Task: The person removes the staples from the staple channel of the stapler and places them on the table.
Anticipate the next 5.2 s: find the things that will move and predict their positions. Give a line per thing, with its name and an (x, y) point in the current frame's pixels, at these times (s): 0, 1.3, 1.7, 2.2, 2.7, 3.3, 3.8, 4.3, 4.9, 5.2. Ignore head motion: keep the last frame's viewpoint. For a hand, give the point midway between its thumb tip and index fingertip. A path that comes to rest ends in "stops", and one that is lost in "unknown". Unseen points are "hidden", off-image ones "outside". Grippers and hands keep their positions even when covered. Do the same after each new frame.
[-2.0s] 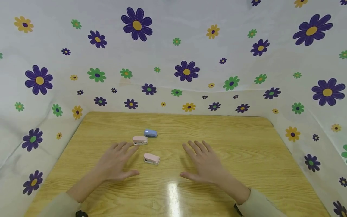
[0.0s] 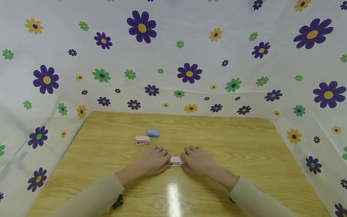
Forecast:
pink mini stapler: (176, 161) (205, 159) stops
left hand: (171, 161) (199, 159) (200, 162) (202, 160) stops
right hand: (185, 161) (209, 154) (209, 158) (206, 160) (205, 160) (205, 160) (206, 161) (205, 161) (207, 157) (210, 154)

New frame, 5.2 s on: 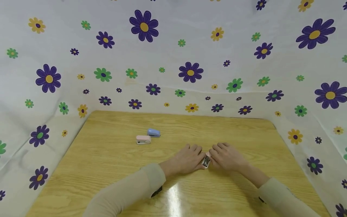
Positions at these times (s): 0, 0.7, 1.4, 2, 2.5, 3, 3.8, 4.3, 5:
pink mini stapler: (207, 160) (209, 156) (210, 153) (211, 153) (211, 154) (209, 155) (207, 159) stops
strip of silver staples: hidden hidden hidden hidden hidden hidden (209, 158) (219, 161) (217, 167)
right hand: (211, 153) (215, 142) (215, 138) (219, 142) (214, 149) (209, 155) (209, 159) (219, 160) (217, 165)

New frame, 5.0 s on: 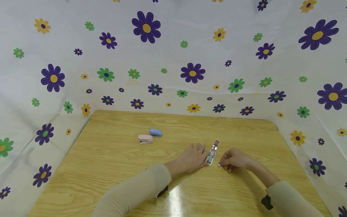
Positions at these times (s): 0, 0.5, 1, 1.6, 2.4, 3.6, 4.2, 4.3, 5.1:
pink mini stapler: (145, 139) (145, 139) (145, 139) (145, 139) (146, 140) (163, 152) (174, 154) (176, 154) (180, 155)
left hand: (207, 157) (202, 159) (172, 153) (146, 137) (143, 139) (162, 150) (172, 153) (175, 153) (176, 155)
right hand: (219, 163) (218, 158) (202, 153) (170, 148) (161, 145) (171, 150) (181, 151) (183, 151) (186, 153)

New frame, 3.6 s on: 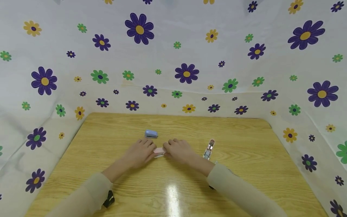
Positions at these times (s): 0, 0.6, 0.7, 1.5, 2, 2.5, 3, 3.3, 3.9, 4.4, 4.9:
pink mini stapler: (159, 152) (170, 154) (172, 154) (176, 154) (175, 155) (175, 155) (175, 156) (175, 156) (177, 153) (178, 152) (179, 150)
left hand: (158, 150) (168, 153) (171, 153) (172, 155) stops
right hand: (167, 150) (177, 151) (179, 151) (182, 153) (180, 156) (179, 156) (179, 154) (180, 153) (182, 146) (184, 141) (187, 139)

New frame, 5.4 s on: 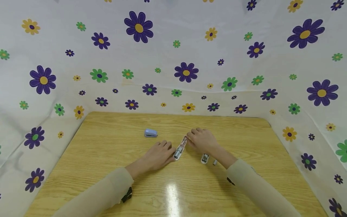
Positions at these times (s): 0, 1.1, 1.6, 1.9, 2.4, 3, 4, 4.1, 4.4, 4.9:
pink mini stapler: (180, 149) (180, 149) (179, 149) (180, 149) (180, 149) (180, 149) (185, 149) (185, 149) (188, 146) (188, 146)
strip of silver staples: hidden hidden hidden hidden hidden (183, 149) (185, 166) stops
left hand: (176, 154) (177, 154) (176, 154) (177, 154) (176, 154) (176, 154) (177, 154) (177, 154) (176, 154) (161, 149)
right hand: (188, 137) (183, 147) (180, 149) (180, 149) (180, 151) (186, 148) (188, 163) (188, 164) (187, 161) (178, 149)

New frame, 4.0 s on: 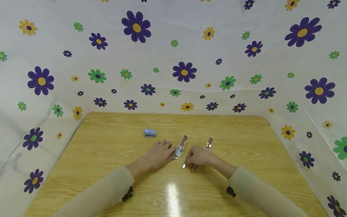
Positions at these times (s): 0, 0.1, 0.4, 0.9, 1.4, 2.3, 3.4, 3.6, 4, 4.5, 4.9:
blue mini stapler: (150, 133) (150, 133) (150, 133) (150, 133) (150, 133) (150, 132) (148, 144) (148, 147) (149, 150) stops
left hand: (176, 153) (176, 153) (175, 153) (160, 149) (145, 137) (147, 131) (148, 143) (148, 147) (148, 151) stops
right hand: (187, 163) (187, 163) (186, 161) (176, 149) (162, 139) (157, 132) (156, 141) (156, 144) (157, 146) (155, 151) (153, 152)

